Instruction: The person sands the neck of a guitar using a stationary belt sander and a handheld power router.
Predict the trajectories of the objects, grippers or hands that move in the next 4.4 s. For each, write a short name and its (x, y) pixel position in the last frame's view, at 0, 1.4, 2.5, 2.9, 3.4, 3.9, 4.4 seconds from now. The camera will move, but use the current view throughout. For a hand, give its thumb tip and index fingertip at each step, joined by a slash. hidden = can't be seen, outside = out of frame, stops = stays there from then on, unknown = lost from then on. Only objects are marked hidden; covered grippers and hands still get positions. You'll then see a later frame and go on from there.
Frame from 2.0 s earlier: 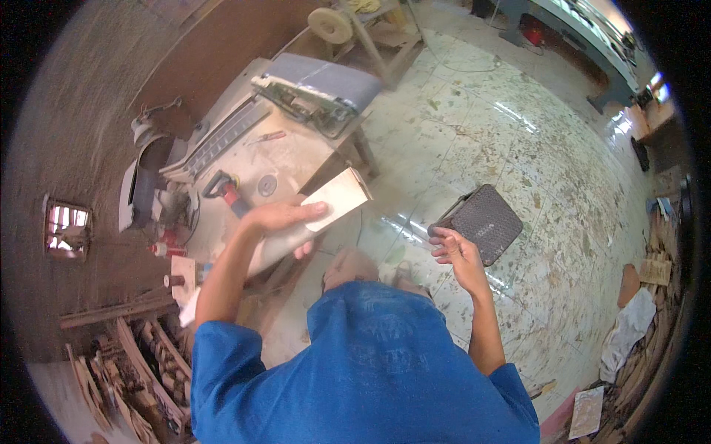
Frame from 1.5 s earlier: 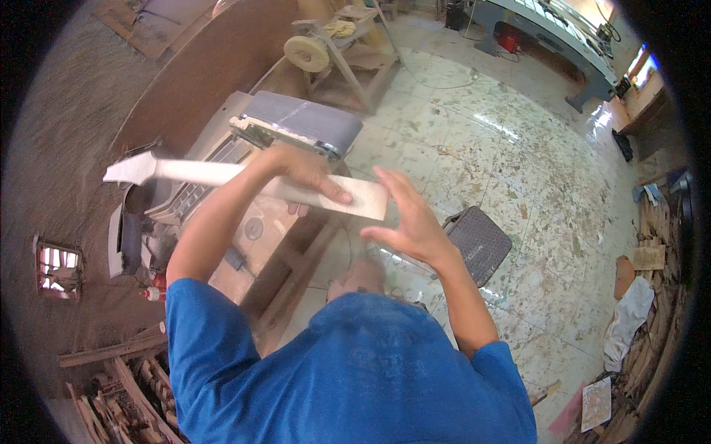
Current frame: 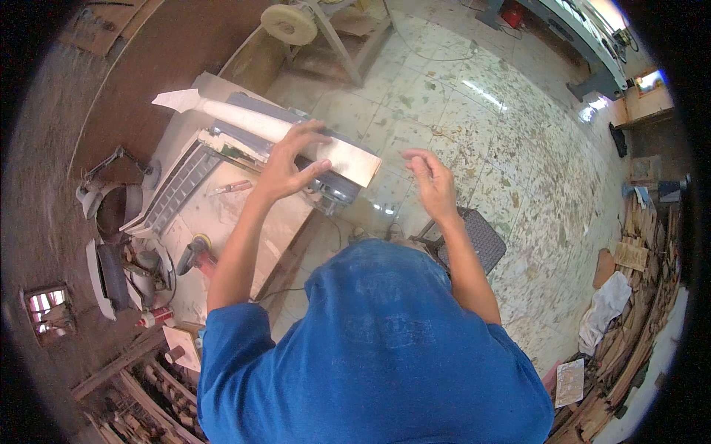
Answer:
pale wooden guitar neck: (264, 127) (254, 103) (254, 103) hidden hidden hidden hidden
left hand: (328, 161)/(326, 139) (387, 354)/(391, 348) (472, 364)/(472, 347) (483, 363)/(478, 349) (483, 365)/(480, 354) (469, 406)/(466, 397) (466, 408)/(468, 404)
right hand: (411, 160)/(408, 155) (419, 216)/(426, 215) (394, 304)/(388, 291) (364, 339)/(357, 331) (404, 405)/(398, 399) outside/(400, 437) outside

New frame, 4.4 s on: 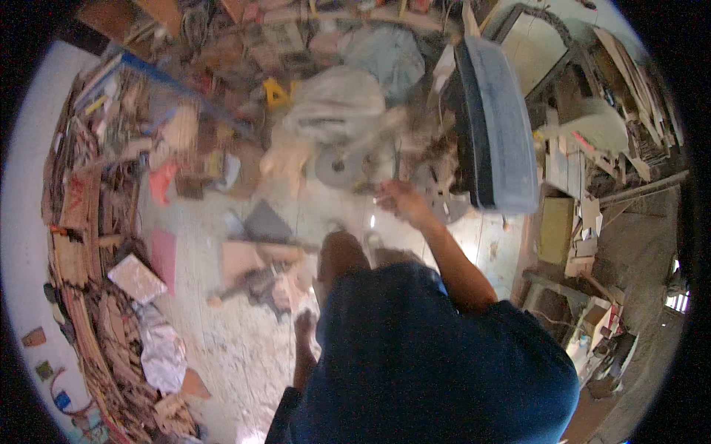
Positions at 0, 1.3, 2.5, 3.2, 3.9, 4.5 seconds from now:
left hand: (315, 309)/(313, 308) outside unknown

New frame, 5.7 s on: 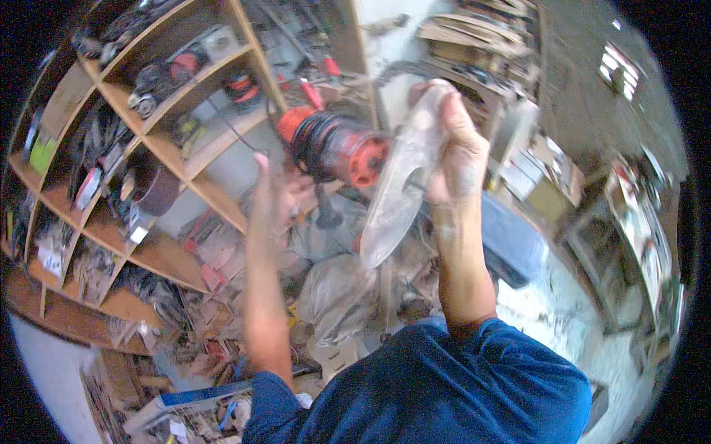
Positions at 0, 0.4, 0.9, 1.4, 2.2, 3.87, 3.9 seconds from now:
red trim router with clear oval base: (350, 153) (430, 301) (559, 333) (613, 356) (635, 365) (659, 351) (659, 351)
left hand: (256, 151)/(298, 149) (363, 266)/(396, 252) (551, 297)/(547, 276) (626, 326)/(627, 326) (650, 336)/(645, 350) unknown
right hand: (459, 101)/(429, 87) (528, 264)/(505, 254) (608, 333)/(601, 308) (607, 399)/(605, 394) (620, 403)/(620, 406) unknown

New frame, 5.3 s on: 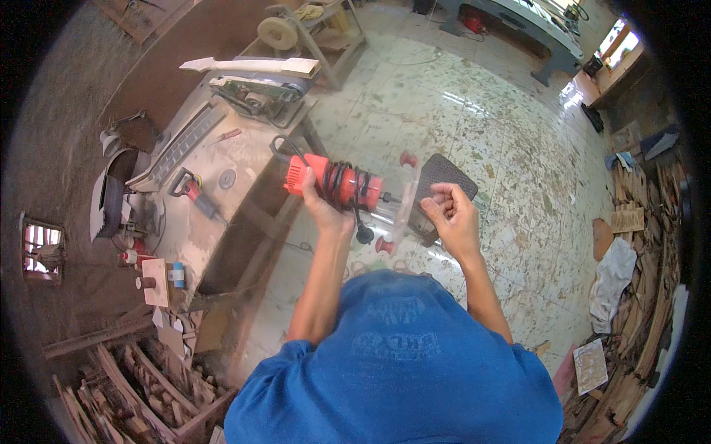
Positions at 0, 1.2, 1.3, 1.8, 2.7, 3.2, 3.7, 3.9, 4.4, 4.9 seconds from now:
red trim router with clear oval base: (351, 186) (330, 176) (320, 169) (305, 193) (214, 169) (235, 166) (229, 159) (225, 163) (224, 179) hidden
left hand: (306, 170)/(321, 163) (280, 161)/(311, 146) (280, 161)/(297, 147) (264, 175)/(292, 159) (197, 147)/(190, 149) (205, 157)/(215, 158) (200, 161)/(207, 166) (200, 160)/(207, 164) (204, 168)/(219, 177) (273, 145)/(267, 159)
right hand: (423, 201)/(430, 195) (374, 245)/(368, 240) (352, 263)/(347, 261) (437, 133)/(436, 136) (340, 176)/(344, 187) (330, 167)/(334, 171) (342, 183)/(344, 184) (392, 186)/(396, 194) (403, 198)/(405, 206) (428, 141)/(430, 145)

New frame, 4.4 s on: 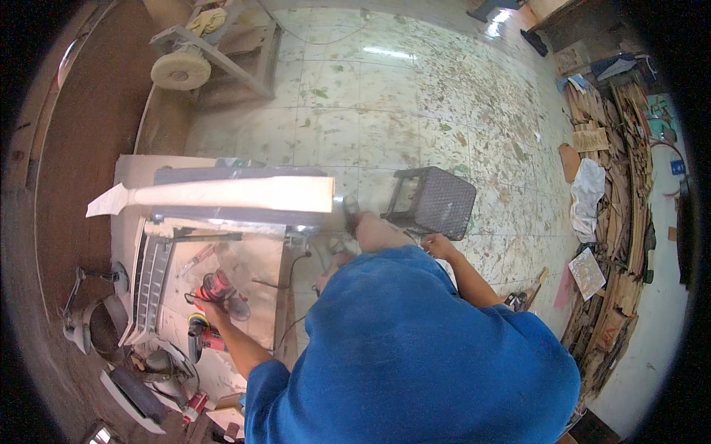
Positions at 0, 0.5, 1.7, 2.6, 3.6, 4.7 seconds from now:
left hand: (192, 296)/(209, 288) (257, 238)/(256, 252) (443, 15)/(437, 18) outside outside (515, 34)/(511, 39)
right hand: (422, 242)/(424, 246) (418, 156)/(419, 158) (502, 163)/(504, 166) (535, 73)/(535, 76) outside outside

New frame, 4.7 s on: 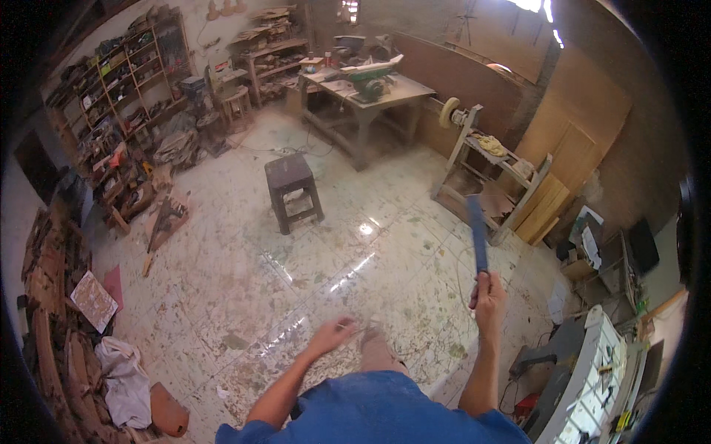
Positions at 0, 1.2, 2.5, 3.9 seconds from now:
long steel ruler: (479, 239) (413, 81) (374, 58) (377, 50)
left hand: (353, 327)/(350, 322) (320, 117)/(325, 124) (365, 81)/(372, 78) (366, 81)/(374, 78)
right hand: (485, 273)/(477, 281) (390, 80)/(401, 83) (361, 64)/(367, 62) (360, 58)/(365, 56)

